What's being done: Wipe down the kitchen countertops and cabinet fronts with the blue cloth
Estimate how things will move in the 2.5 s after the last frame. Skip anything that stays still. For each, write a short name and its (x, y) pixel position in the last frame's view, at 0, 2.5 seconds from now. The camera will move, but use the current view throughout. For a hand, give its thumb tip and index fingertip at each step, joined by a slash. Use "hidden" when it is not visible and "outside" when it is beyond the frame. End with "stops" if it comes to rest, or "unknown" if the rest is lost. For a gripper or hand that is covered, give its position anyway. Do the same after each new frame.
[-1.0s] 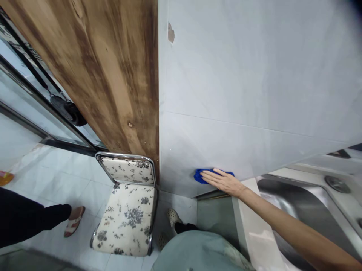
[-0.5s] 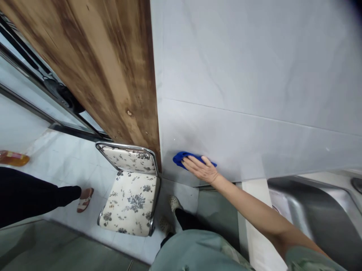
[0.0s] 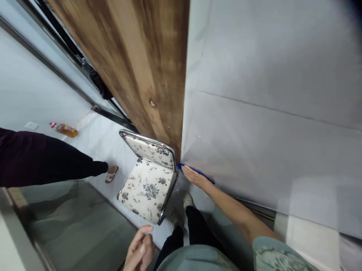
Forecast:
blue cloth: (195, 172) (312, 212)
left hand: (144, 243)/(151, 231) (164, 216)/(163, 217)
right hand: (190, 178)/(181, 173) (299, 216)/(288, 212)

